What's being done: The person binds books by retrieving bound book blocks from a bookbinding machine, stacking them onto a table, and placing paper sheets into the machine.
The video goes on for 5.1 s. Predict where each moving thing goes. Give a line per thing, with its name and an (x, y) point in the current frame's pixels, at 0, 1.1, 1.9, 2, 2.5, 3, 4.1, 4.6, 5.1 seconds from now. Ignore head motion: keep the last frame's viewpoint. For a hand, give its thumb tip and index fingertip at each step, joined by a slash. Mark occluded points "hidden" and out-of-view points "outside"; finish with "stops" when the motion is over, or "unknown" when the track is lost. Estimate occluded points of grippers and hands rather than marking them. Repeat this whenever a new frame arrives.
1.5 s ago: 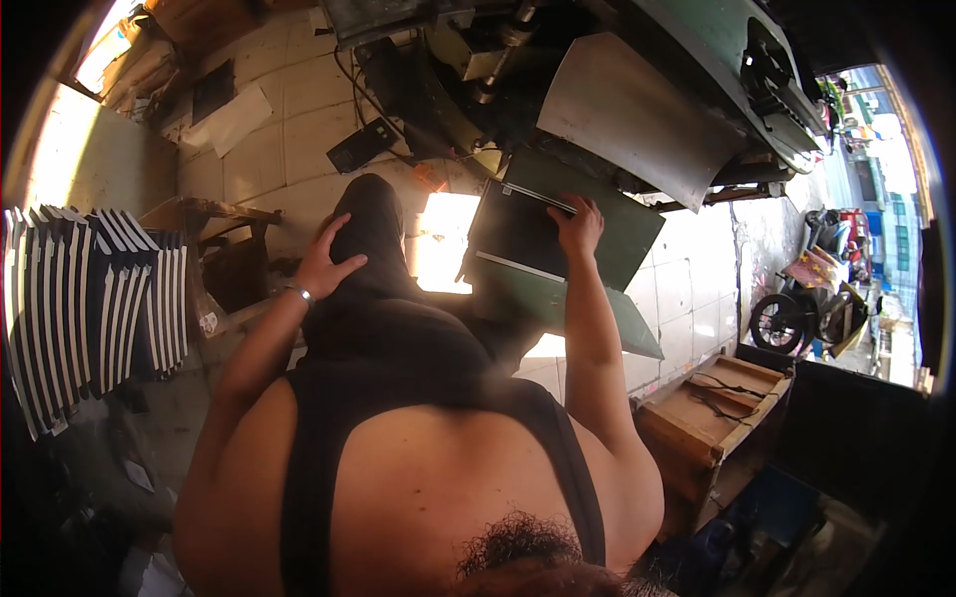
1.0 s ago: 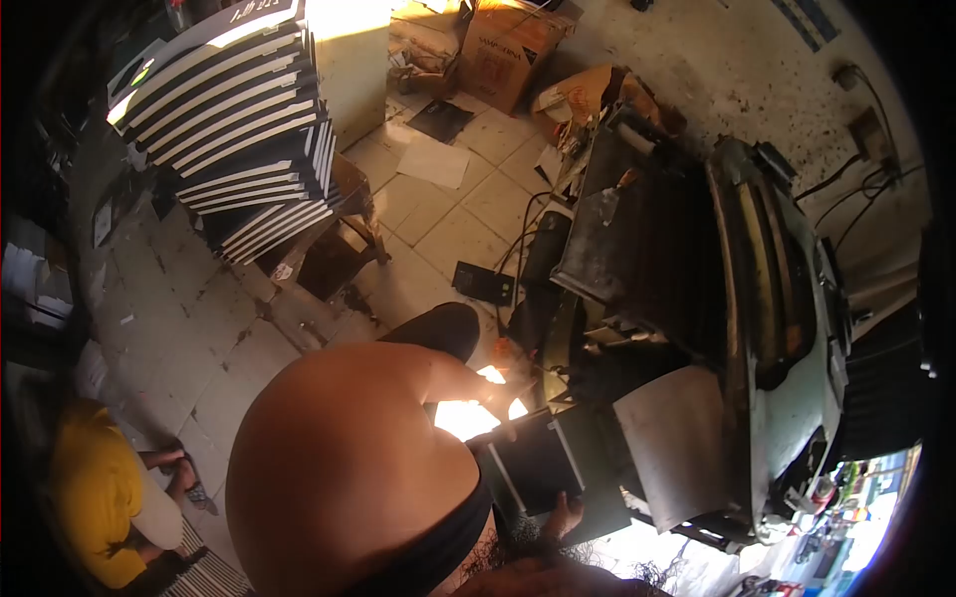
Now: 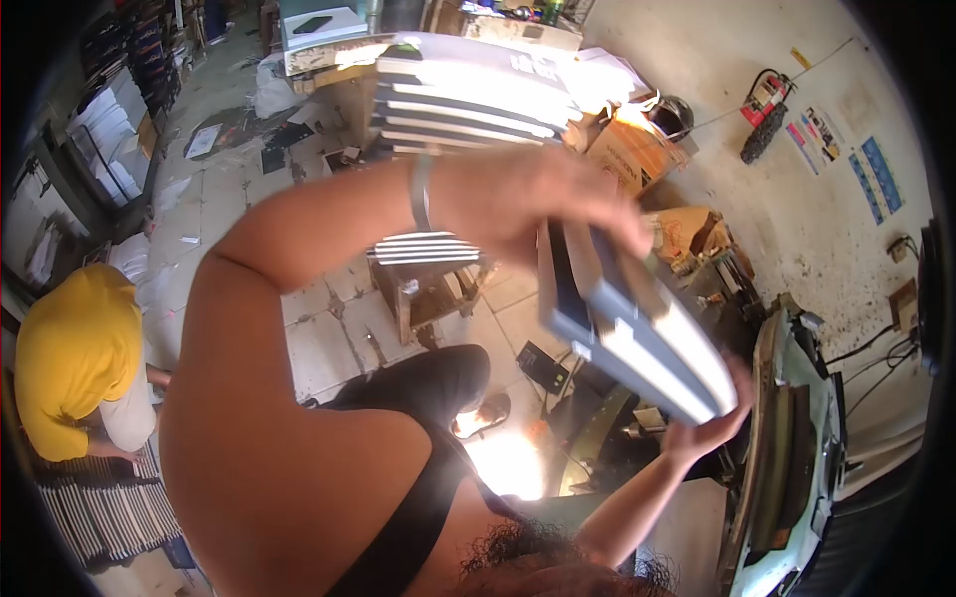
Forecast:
small dark block: hidden (619, 315) (519, 500) (521, 502) (508, 509) hidden hidden hidden hidden
left hand: (568, 285)/(633, 245) (390, 36)/(409, 3) (357, 321)/(367, 307) (364, 327)/(376, 310) (432, 391)/(458, 361) (457, 399)/(479, 371) (488, 425)/(506, 402) (479, 393)/(494, 372) (568, 289)/(577, 269)
right hand: (689, 391)/(732, 365) (592, 330)/(635, 299) (500, 500)/(517, 512) (500, 499)/(516, 512) (497, 499)/(518, 509) (617, 564)/(634, 587) (643, 594)/outside outside (632, 542)/(634, 544)

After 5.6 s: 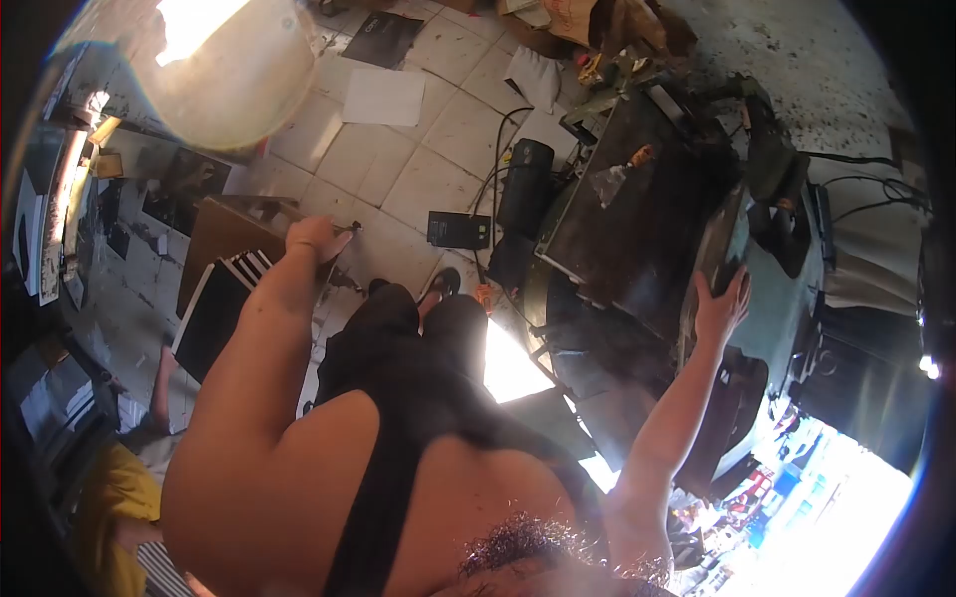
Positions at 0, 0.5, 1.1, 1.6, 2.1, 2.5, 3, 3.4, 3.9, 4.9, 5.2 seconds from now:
brown wooden stool: (254, 261) (273, 232) hidden hidden hidden hidden hidden hidden hidden hidden hidden
small dark block: (723, 279) (723, 277) (745, 250) (746, 252) (746, 265) stops
left hand: (345, 238)/(327, 231) (337, 230)/(335, 222) (492, 14)/(490, 6) (738, 168)/(749, 172) (719, 163)/(730, 178) (726, 168)/(723, 166) (740, 161)/(738, 161) (610, 30)/(616, 30) (690, 68)/(710, 70) (713, 133)/(719, 140) (704, 132)/(712, 137)
right hand: (705, 272)/(748, 259) (702, 273)/(742, 256) (740, 234)/(749, 258) (736, 233)/(753, 259) (731, 247)/(757, 270) (731, 245)/(756, 270) (729, 247)/(754, 273) (732, 243)/(757, 271) stops

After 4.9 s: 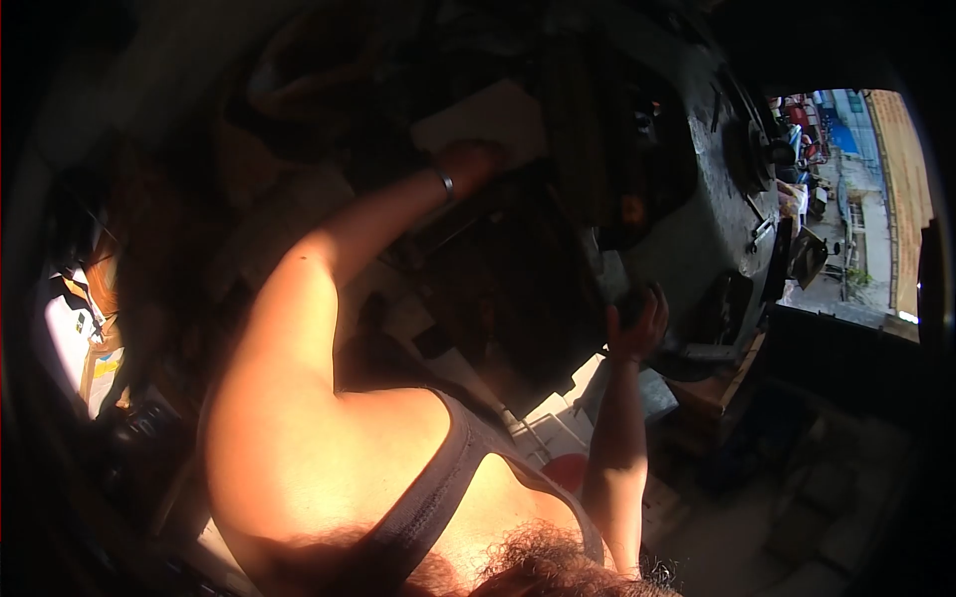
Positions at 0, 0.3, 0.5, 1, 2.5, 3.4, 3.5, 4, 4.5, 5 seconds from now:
small dark block: (632, 307) (631, 307) (631, 307) (631, 308) hidden hidden hidden hidden (494, 370) (442, 488)
left hand: (494, 173)/(504, 159) (487, 179)/(495, 161) (484, 178)/(484, 167) (489, 177)/(480, 170) (477, 181)/(476, 171) (441, 192)/(466, 184) (446, 190)/(471, 178) (355, 200)/(353, 176) (320, 355)/(322, 339) (339, 325)/(337, 303)
right hand: (610, 303)/(648, 288) (609, 302)/(647, 288) (611, 302)/(648, 288) (611, 302)/(648, 287) (616, 301)/(650, 287) (615, 298)/(648, 286) (616, 298)/(648, 286) (618, 300)/(646, 287) (472, 366)/(504, 351) (439, 475)/(456, 495)

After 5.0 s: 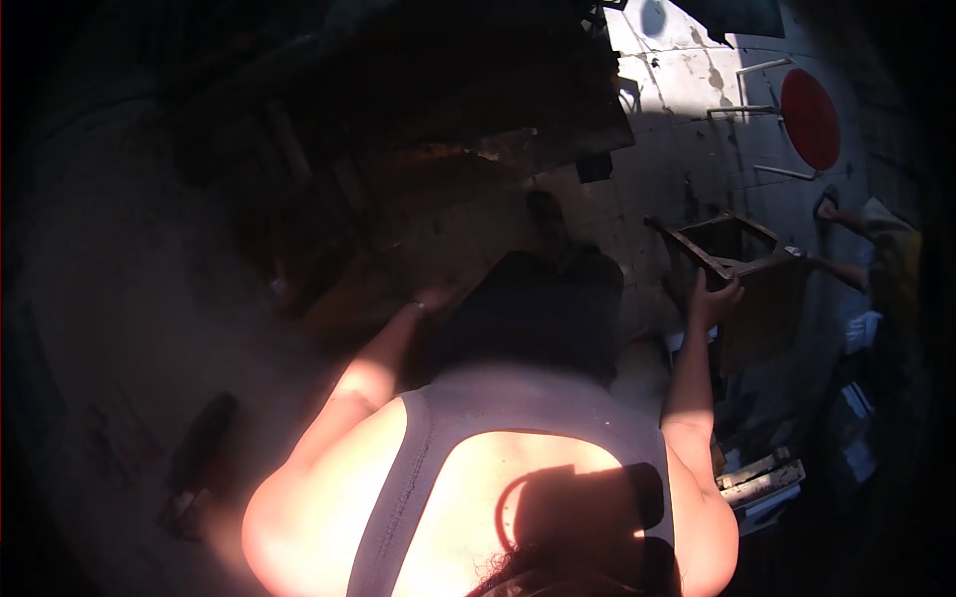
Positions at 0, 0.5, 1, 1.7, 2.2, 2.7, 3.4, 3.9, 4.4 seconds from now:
brown wooden stool: (739, 284) (736, 281) (714, 284) (748, 283) (757, 300) (758, 303) stops
small dark block: (717, 279) hidden hidden hidden hidden hidden (694, 438) hidden hidden
left hand: (465, 288)/(455, 275) (536, 323)/(520, 295) (557, 326)/(549, 298) (585, 306)/(577, 280) (579, 270)/(562, 243) (589, 264)/(578, 235) (596, 216)/(592, 200) (676, 273)/(674, 241) (542, 260)/(530, 240)
right hand: (701, 269)/(737, 270) (734, 306)/(735, 283) (741, 334)/(747, 310) (715, 285)/(758, 287) (717, 282)/(762, 288) (729, 288)/(756, 287) (697, 429)/(701, 434) (715, 371)/(712, 367) (770, 345)/(755, 345)

